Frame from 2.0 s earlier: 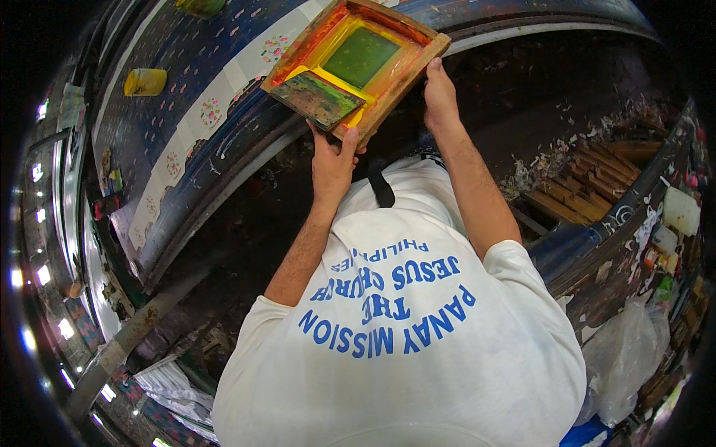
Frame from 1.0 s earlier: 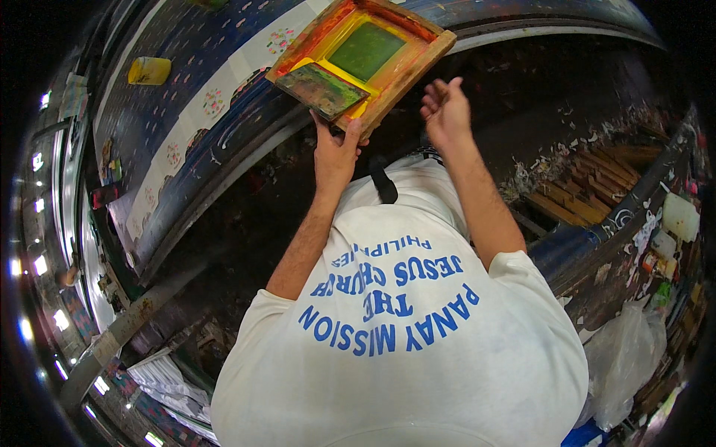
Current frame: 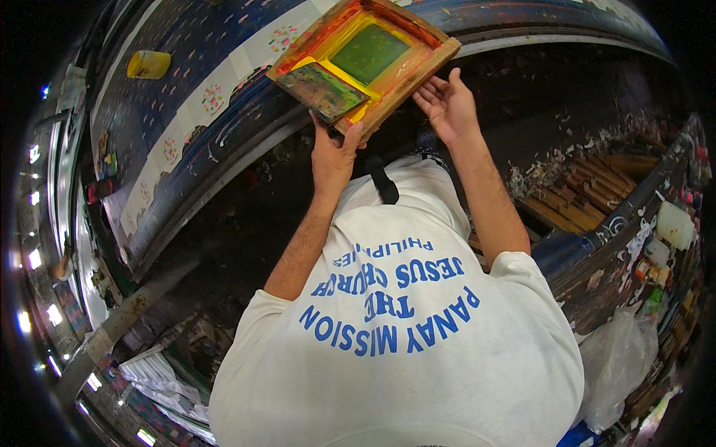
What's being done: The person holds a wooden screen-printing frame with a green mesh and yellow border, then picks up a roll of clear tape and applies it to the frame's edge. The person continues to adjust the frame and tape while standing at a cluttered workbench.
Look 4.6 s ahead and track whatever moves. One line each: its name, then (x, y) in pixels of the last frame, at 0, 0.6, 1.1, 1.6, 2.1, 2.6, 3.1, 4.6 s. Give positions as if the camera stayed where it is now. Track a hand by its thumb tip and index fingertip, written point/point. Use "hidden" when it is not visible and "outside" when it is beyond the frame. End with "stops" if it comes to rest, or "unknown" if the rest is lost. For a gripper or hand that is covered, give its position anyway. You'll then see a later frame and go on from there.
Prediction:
wooden screen-printing frame with green mesh and squeegee: (364, 66) (364, 65) (366, 65) (366, 66) (366, 64) (365, 63) (367, 65) (550, 90)
left hand: (360, 124)/(316, 106) (359, 124)/(313, 107) (361, 125)/(314, 109) (360, 126)/(313, 110) (360, 126)/(313, 110) (362, 127)/(313, 112) (260, 91)/(256, 89) (498, 33)/(483, 51)
right hand: (458, 67)/(423, 74) (481, 60)/(440, 62) (498, 61)/(451, 59) (464, 68)/(427, 69) (434, 83)/(409, 83) (431, 92)/(412, 94) (430, 74)/(429, 71) (591, 128)/(574, 115)

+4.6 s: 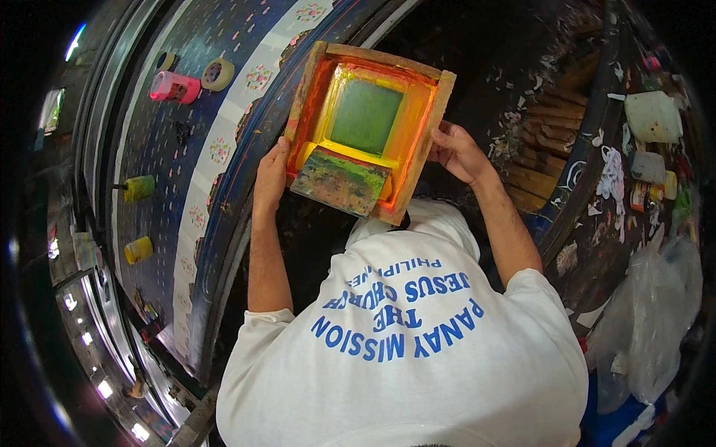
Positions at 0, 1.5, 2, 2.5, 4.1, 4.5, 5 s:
wooden screen-printing frame with green mesh and squeegee: (366, 131) (278, 175) (296, 156) (383, 88) outside hidden hidden
left hand: (281, 136)/(298, 145) (218, 184)/(230, 194) (224, 169)/(232, 186) (298, 93)/(291, 124) unknown
right hand: (433, 127)/(416, 123) (370, 143)/(339, 147) (368, 147)/(334, 170) (493, 76)/(452, 76) unknown

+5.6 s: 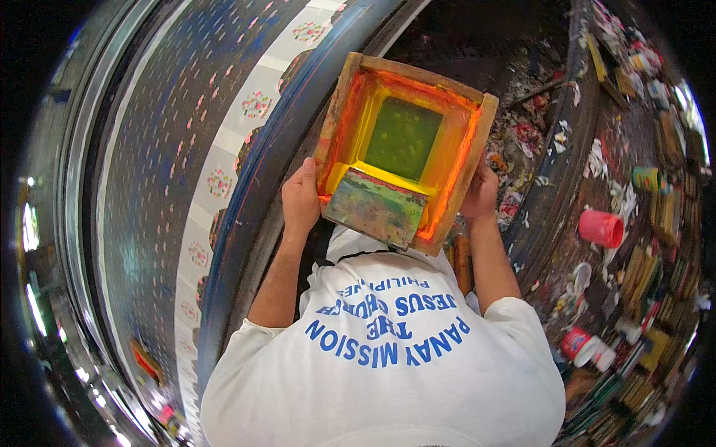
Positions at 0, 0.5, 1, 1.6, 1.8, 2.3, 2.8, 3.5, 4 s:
wooden screen-printing frame with green mesh and squeegee: (401, 152) (345, 141) (240, 276) (241, 392) (240, 405) (233, 433) outside (209, 440) (209, 430)
left hand: (308, 159)/(324, 165) (264, 191)/(284, 194) (226, 332)/(241, 319) (265, 423)/(270, 410) (266, 432)/(268, 420) outside/(261, 445) outside outside/(216, 446) (188, 425)/(192, 422)
right hand: (488, 154)/(463, 140) (451, 106)/(401, 120) (280, 241)/(269, 244) (229, 367)/(228, 371) (211, 377)/(219, 386) (209, 419)/(217, 420) (212, 438)/(218, 437) (210, 441)/(210, 433) (224, 438)/(221, 429)

